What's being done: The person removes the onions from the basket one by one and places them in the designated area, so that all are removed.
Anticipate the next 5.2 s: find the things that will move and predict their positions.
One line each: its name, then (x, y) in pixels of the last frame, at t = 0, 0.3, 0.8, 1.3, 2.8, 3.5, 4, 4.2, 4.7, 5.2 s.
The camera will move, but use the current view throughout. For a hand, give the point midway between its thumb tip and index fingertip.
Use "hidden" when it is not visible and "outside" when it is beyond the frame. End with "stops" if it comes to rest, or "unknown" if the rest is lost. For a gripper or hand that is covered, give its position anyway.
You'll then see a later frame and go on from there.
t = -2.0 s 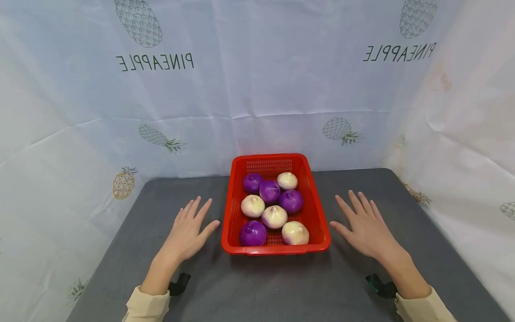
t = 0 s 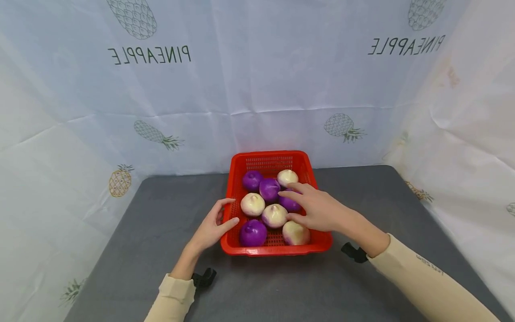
white onion with purple tinge: (274, 216) (274, 216) (274, 216) (274, 217) (277, 214) (284, 211) (291, 206) (296, 200) (308, 185) (319, 173)
right hand: (283, 209) (280, 212) (276, 215) (270, 220) (272, 222) (280, 219) (288, 215) (292, 210) (304, 192) (315, 177)

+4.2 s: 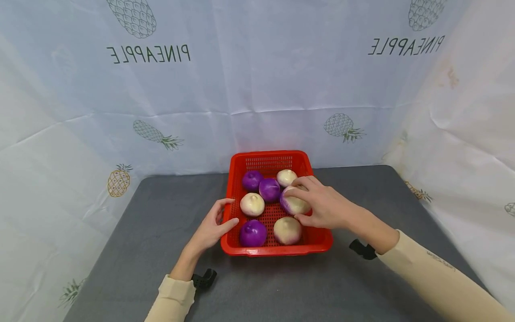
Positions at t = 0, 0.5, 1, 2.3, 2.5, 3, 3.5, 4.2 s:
white onion with purple tinge: (296, 200) (308, 185) (319, 173) (327, 181) (327, 182) stops
right hand: (292, 210) (304, 192) (315, 177) (320, 178) (320, 181) (322, 183) (327, 180) (325, 174)

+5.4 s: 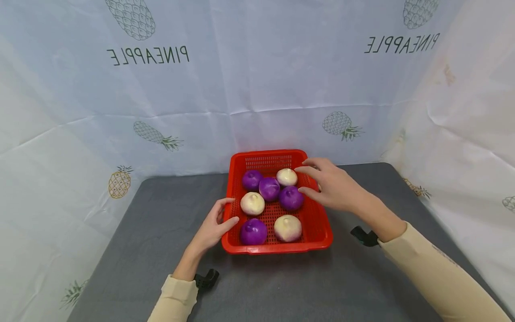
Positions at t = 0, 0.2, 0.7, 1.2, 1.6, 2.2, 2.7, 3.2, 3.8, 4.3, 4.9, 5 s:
purple onion: (291, 199) (291, 199) (291, 199) (291, 199) (290, 199) (288, 201) (287, 202) (288, 201) (294, 196) (306, 189) (325, 184) (328, 183)
right hand: (300, 184) (294, 186) (284, 192) (282, 198) (280, 200) (281, 205) (280, 208) (282, 205) (289, 202) (303, 196) (322, 190) (325, 189)

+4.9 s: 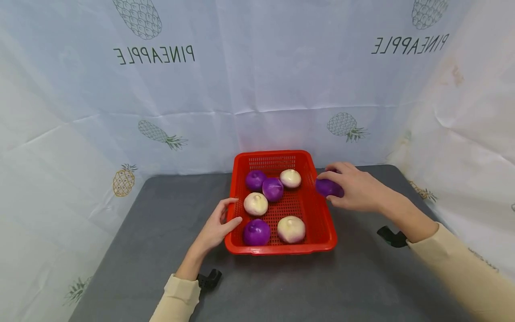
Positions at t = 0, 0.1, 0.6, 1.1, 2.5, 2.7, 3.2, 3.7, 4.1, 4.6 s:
purple onion: (330, 186) (333, 185) (345, 174) (354, 171) (355, 183) stops
right hand: (327, 192) (330, 190) (341, 180) (350, 173) (351, 184) (351, 183) (354, 177) (343, 177) (333, 183) (316, 195)

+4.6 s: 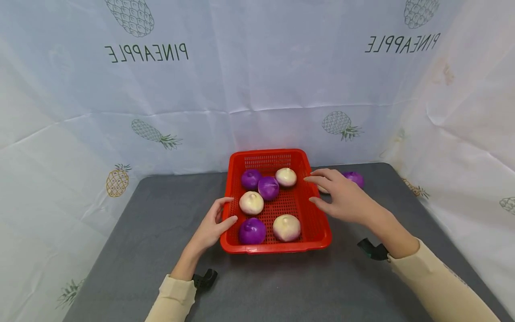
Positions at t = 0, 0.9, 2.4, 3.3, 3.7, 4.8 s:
large white onion with purple tinge: (286, 228) (286, 228) (286, 228) (288, 223) (292, 216) (326, 192)
right hand: (311, 193) (286, 218) (279, 232) (282, 227) (286, 222) (324, 199)

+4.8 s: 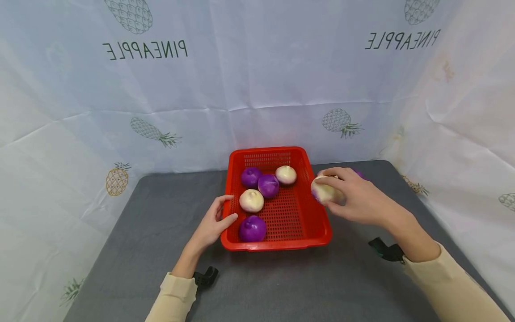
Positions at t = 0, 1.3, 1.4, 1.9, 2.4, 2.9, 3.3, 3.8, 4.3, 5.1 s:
large white onion with purple tinge: (326, 190) (355, 190) (356, 191) (359, 195) (361, 197) stops
right hand: (324, 196) (351, 192) (352, 193) (354, 197) (356, 198) (356, 197) (353, 189) (339, 184) (325, 187) (303, 193)

